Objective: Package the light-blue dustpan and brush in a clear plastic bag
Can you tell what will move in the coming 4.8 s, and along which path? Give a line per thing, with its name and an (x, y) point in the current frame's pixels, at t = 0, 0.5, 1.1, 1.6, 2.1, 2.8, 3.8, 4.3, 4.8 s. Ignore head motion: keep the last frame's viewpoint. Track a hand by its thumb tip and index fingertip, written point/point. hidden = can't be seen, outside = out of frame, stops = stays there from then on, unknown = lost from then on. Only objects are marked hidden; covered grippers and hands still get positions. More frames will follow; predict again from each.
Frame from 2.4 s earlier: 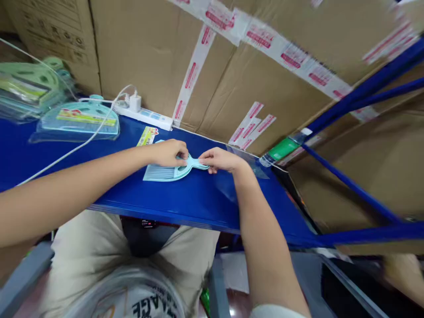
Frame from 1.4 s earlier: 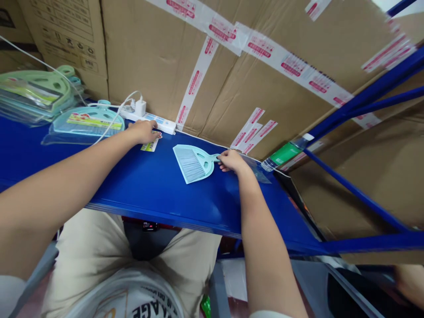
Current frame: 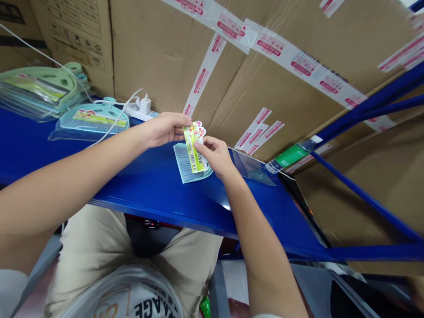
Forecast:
yellow and white label card: (195, 148) (195, 149) (200, 145) (199, 145) hidden hidden (181, 163) (174, 136) (174, 143)
left hand: (194, 125)/(195, 127) (193, 124)/(194, 128) (198, 145)/(201, 115) (197, 165)/(209, 117) (194, 153)/(209, 137) (196, 154)/(202, 145) (193, 151)/(196, 150) (186, 120)/(182, 122) (184, 125)/(185, 125)
right hand: (187, 143)/(192, 150) (187, 147)/(191, 153) (194, 141)/(194, 150) (191, 142)/(192, 152) (188, 149)/(187, 149) (182, 157)/(182, 148) (182, 149)/(180, 150) (124, 244)/(133, 251) (124, 265)/(133, 260)

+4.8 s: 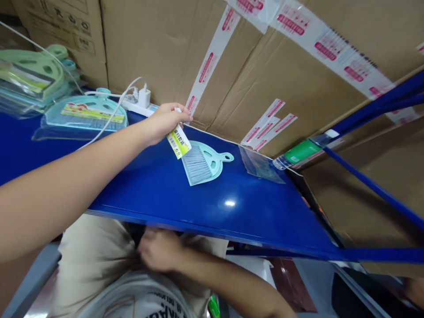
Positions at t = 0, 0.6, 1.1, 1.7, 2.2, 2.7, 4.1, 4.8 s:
yellow and white label card: (178, 140) (180, 143) (184, 144) (190, 138) (204, 156) (198, 158) (199, 164) (193, 163)
left hand: (188, 118)/(188, 117) (189, 119)/(185, 117) (187, 111)/(182, 126) (181, 102)/(180, 119) (187, 142)/(187, 140) (188, 147)/(191, 148) (192, 168)/(206, 162) (196, 165)/(203, 159)
right hand: (126, 272)/(136, 267) (181, 150)/(184, 141) (187, 158)/(188, 153) (206, 157)/(210, 151) (211, 167)/(213, 156) (204, 168)/(204, 171) (211, 150)/(212, 158) (214, 152)/(213, 161)

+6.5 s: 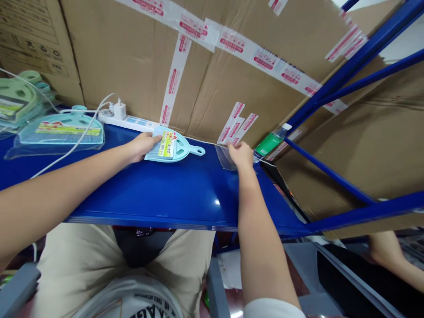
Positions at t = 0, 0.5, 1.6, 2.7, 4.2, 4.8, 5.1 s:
light-blue dustpan and brush set: (170, 147) (169, 145) (167, 142) (173, 143) (172, 142) (176, 142) (178, 143)
clear plastic bag: (227, 157) (222, 153) (190, 157) (198, 139) (195, 148) stops
left hand: (163, 140)/(168, 138) (162, 137)/(166, 136) (159, 134)/(161, 130) (165, 133)/(164, 131) (164, 132)/(162, 130) (163, 129)/(167, 133) (163, 132)/(165, 133)
right hand: (225, 145)/(228, 151) (227, 156)/(225, 154) (195, 152)/(192, 150) (185, 146)/(181, 147) (199, 147)/(202, 149) (202, 148)/(205, 149) (203, 149)/(206, 148)

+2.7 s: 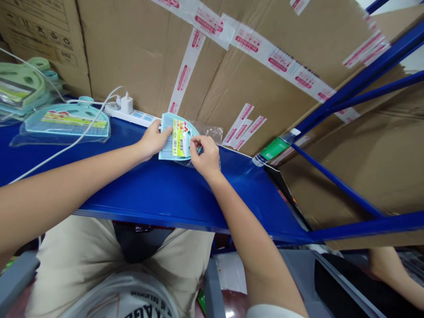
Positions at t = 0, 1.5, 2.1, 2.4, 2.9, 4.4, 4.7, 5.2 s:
light-blue dustpan and brush set: (179, 140) (179, 139) (182, 139) (184, 140) (187, 137) (183, 138) stops
clear plastic bag: (205, 138) (200, 146) (200, 148) (199, 148) (201, 146) (197, 147) stops
left hand: (172, 129)/(170, 127) (171, 128)/(169, 126) (170, 125)/(173, 129) (170, 128)/(172, 130) (174, 148)/(180, 136) (171, 140)/(168, 143) stops
right hand: (191, 144)/(187, 145) (205, 145)/(207, 148) (207, 148)/(211, 148) (208, 148)/(212, 148) (210, 147)/(214, 148) (209, 149)/(210, 147) stops

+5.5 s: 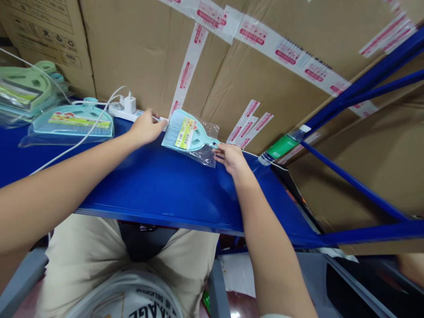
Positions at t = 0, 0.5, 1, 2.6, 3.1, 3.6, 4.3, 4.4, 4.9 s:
light-blue dustpan and brush set: (186, 133) (187, 134) (191, 134) (235, 157) (238, 157) (242, 156) (247, 160) stops
yellow and white label card: (186, 133) (187, 134) (191, 134) (237, 156) (241, 155) (244, 155) (247, 159) stops
clear plastic bag: (201, 145) (196, 141) (192, 139) (230, 156) (234, 156) (238, 156) (245, 160) stops
left hand: (169, 126)/(165, 123) (174, 131)/(174, 131) (170, 129)/(167, 130) (169, 143)/(168, 143) (168, 144)/(168, 145) (169, 145)/(169, 147) (174, 145)/(173, 147) (189, 150)/(191, 153) (238, 207)/(224, 209)
right hand: (215, 147)/(216, 145) (215, 147)/(217, 145) (218, 147)/(221, 145) (238, 158)/(243, 161) unknown

